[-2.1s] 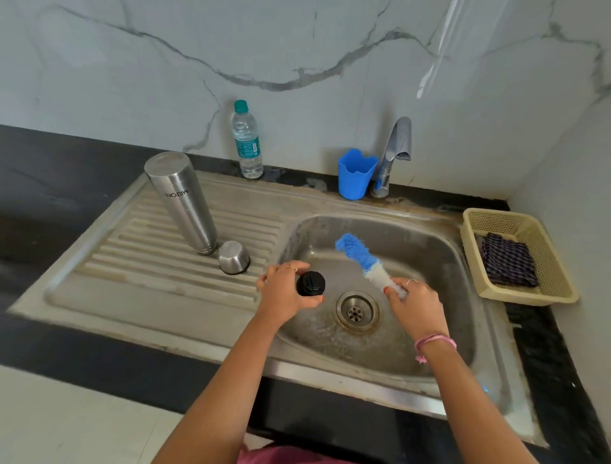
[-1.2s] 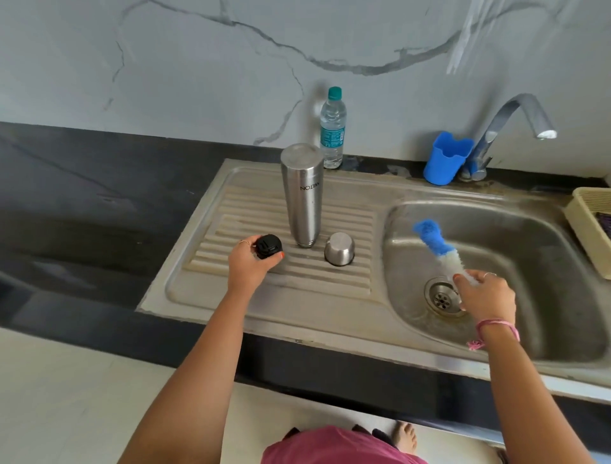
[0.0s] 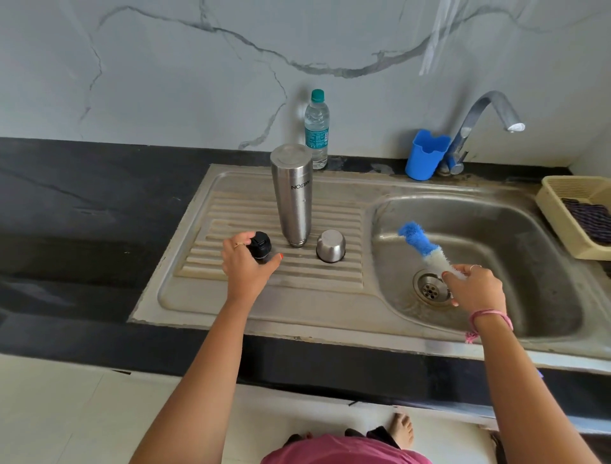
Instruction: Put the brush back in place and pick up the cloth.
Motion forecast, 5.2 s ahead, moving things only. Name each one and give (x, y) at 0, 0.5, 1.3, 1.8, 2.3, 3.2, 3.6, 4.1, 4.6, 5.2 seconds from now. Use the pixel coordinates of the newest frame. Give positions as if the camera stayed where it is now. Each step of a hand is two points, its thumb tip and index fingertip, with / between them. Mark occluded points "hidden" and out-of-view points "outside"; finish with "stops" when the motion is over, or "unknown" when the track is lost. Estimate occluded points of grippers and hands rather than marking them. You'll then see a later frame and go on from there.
blue and white bottle brush: (442, 263) (489, 250) (523, 216) (509, 165) (507, 145) (499, 47) (468, 75) (460, 88) (454, 98) (451, 101)
left hand: (282, 259)/(254, 238) (400, 270)/(396, 253) (494, 229)/(475, 220) (488, 200)/(467, 198) (491, 181)/(471, 181) (424, 181)/(421, 176) (418, 187)/(417, 184) (418, 192)/(415, 186) (430, 169)/(401, 155) (443, 167)/(409, 146)
right hand: (449, 276)/(448, 270) (489, 257)/(485, 243) (522, 203)/(523, 198) (525, 156)/(523, 148) (500, 131)/(498, 130) (512, 12)/(523, 9) (473, 50)/(480, 47) (459, 72)/(466, 63) (452, 91)/(460, 81) (474, 70)/(478, 66)

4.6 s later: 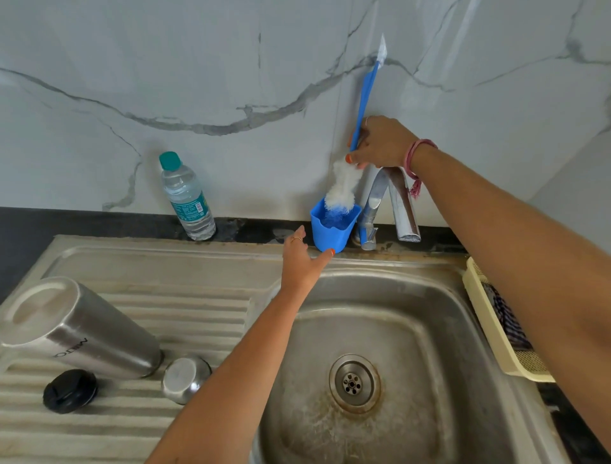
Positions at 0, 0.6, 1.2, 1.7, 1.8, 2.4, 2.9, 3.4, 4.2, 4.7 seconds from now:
blue and white bottle brush: (347, 170) (347, 170) (333, 168) stops
left hand: (333, 250)/(301, 226) (350, 245)/(312, 213) (347, 234)/(310, 221) (350, 231)/(304, 219) (351, 233)/(304, 219) (334, 258)/(285, 235) (333, 378)/(334, 348) (353, 408)/(346, 371) (377, 385)/(374, 366) (380, 377)/(376, 360)
right hand: (347, 158)/(356, 145) (367, 137)/(376, 128) (385, 138)/(378, 137) (390, 138)/(383, 137) (395, 137)/(388, 135) (459, 178)/(452, 174) (409, 375)/(404, 356) (415, 393)/(417, 375) (550, 341)/(532, 320) (548, 328)/(539, 319)

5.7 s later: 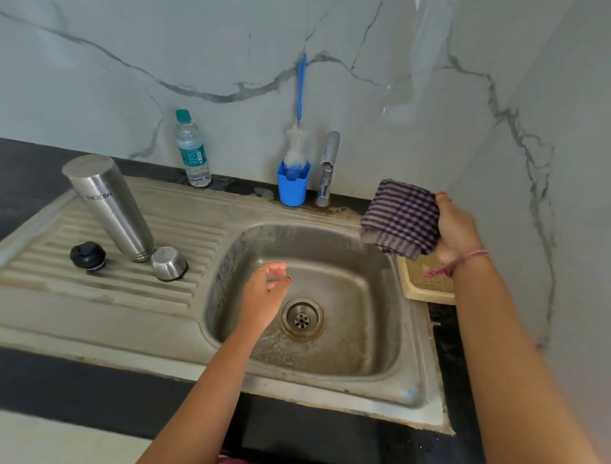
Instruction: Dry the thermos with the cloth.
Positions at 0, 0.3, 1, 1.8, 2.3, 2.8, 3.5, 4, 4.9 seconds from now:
purple checkered cloth: (401, 218) (330, 247) (249, 238) (249, 255) (294, 273) (323, 269) (312, 248) (272, 259) (279, 242)
steel thermos flask: (111, 208) (111, 208) (116, 209) (129, 176) (204, 171) (251, 228) (277, 256) (273, 241) (280, 224)
left hand: (287, 280)/(285, 269) (268, 283)/(267, 263) (94, 190)/(42, 159) (109, 161)/(81, 114) (180, 160)/(150, 119) (208, 241)/(206, 241) (242, 288)/(233, 267) (247, 281)/(229, 248) (232, 249)/(265, 254)
right hand: (437, 193)/(419, 205) (358, 228)/(342, 245) (258, 233)/(256, 231) (260, 250)/(257, 249) (302, 267)/(300, 265) (338, 264)/(324, 261) (324, 220)/(305, 220) (265, 227)/(269, 243) (258, 216)/(266, 219)

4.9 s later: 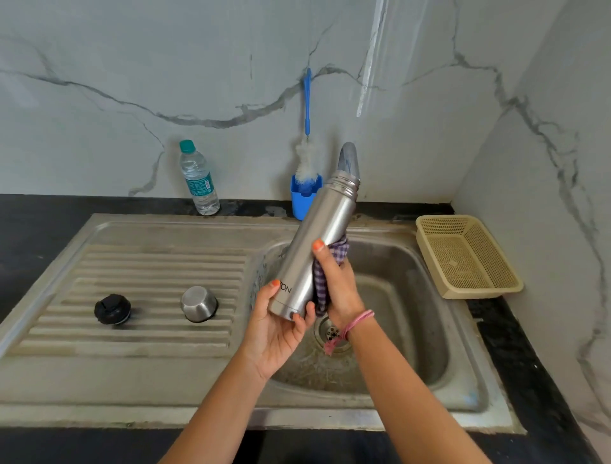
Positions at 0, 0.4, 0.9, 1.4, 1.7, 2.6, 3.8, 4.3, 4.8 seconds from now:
purple checkered cloth: (329, 268) (338, 278) (330, 264) (312, 276) (318, 247) (336, 310) (325, 188) (319, 210) (313, 257)
steel thermos flask: (314, 245) (325, 254) (308, 251) (290, 232) (301, 249) (299, 241) (312, 249) (313, 281) (299, 252)
left hand: (292, 287)/(316, 283) (297, 284)/(314, 311) (327, 210)/(317, 216) (300, 198)/(292, 206) (304, 209)/(306, 211) (286, 198)/(319, 201) (308, 262)/(298, 234) (316, 274)/(306, 253) (287, 261)/(314, 260)
right hand: (309, 247)/(307, 245) (306, 273)/(308, 260) (297, 282)/(297, 253) (281, 307)/(330, 251) (281, 267)/(285, 230) (300, 320)/(307, 291) (322, 146)/(318, 159) (311, 202)/(332, 177) (296, 246)/(313, 230)

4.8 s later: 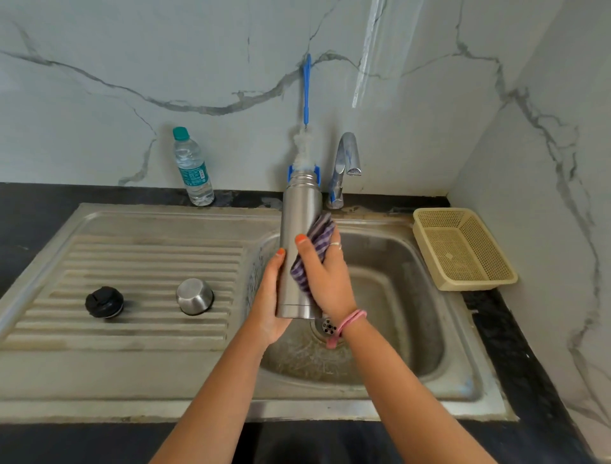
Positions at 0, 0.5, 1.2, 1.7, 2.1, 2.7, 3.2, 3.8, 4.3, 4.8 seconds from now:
purple checkered cloth: (314, 249) (323, 243) (320, 282) (334, 303) (329, 267) (360, 201) (306, 258) (363, 278) (330, 249) (330, 241)
steel thermos flask: (299, 244) (303, 247) (321, 234) (316, 237) (322, 221) (325, 247) (291, 212) (298, 237) (286, 214) (301, 211)
left hand: (288, 253)/(314, 252) (287, 254)/(314, 257) (298, 241)/(326, 251) (314, 245)/(326, 250) (325, 243)/(326, 233) (318, 251)/(329, 257) (286, 233)/(318, 236) (325, 239)/(311, 233) (324, 233)/(309, 232) (324, 235)/(337, 241)
right hand: (297, 238)/(313, 221) (303, 202)/(304, 210) (292, 317)/(341, 244) (317, 278)/(317, 264) (339, 239)/(350, 223) (360, 155)/(334, 176) (296, 265)/(323, 230) (381, 239)/(372, 238) (327, 252)/(331, 229) (320, 259)/(340, 234)

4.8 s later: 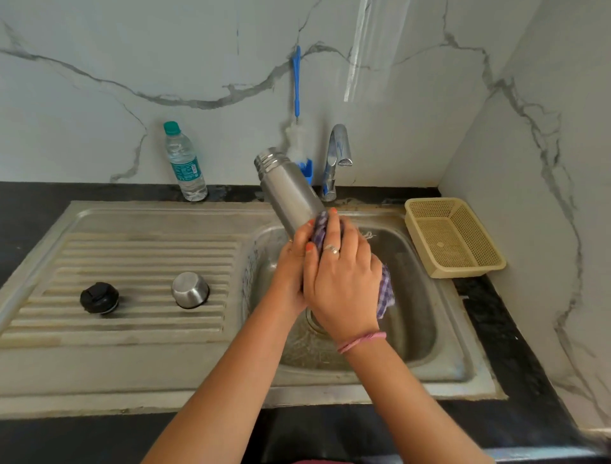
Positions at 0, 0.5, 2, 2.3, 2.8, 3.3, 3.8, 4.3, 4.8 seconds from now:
purple checkered cloth: (323, 230) (349, 316) (358, 284) (356, 279) (330, 222) (332, 181) (319, 251) (369, 204) (339, 252)
steel thermos flask: (294, 201) (318, 217) (324, 200) (320, 196) (333, 184) (333, 229) (317, 218) (335, 240) (328, 223)
left hand: (317, 224)/(330, 230) (336, 240)/(335, 232) (332, 204)/(311, 207) (321, 225)/(318, 221) (321, 227)/(334, 223) (321, 236)/(345, 244) (303, 249)/(340, 246) (321, 252)/(359, 267) (309, 243)/(340, 248)
right hand: (314, 247)/(332, 223) (369, 253)/(334, 259) (319, 280)/(347, 253) (317, 278)/(341, 249) (321, 239)/(344, 195) (331, 178)/(346, 144) (317, 258)/(332, 212) (367, 164)/(341, 181) (307, 259)/(365, 209)

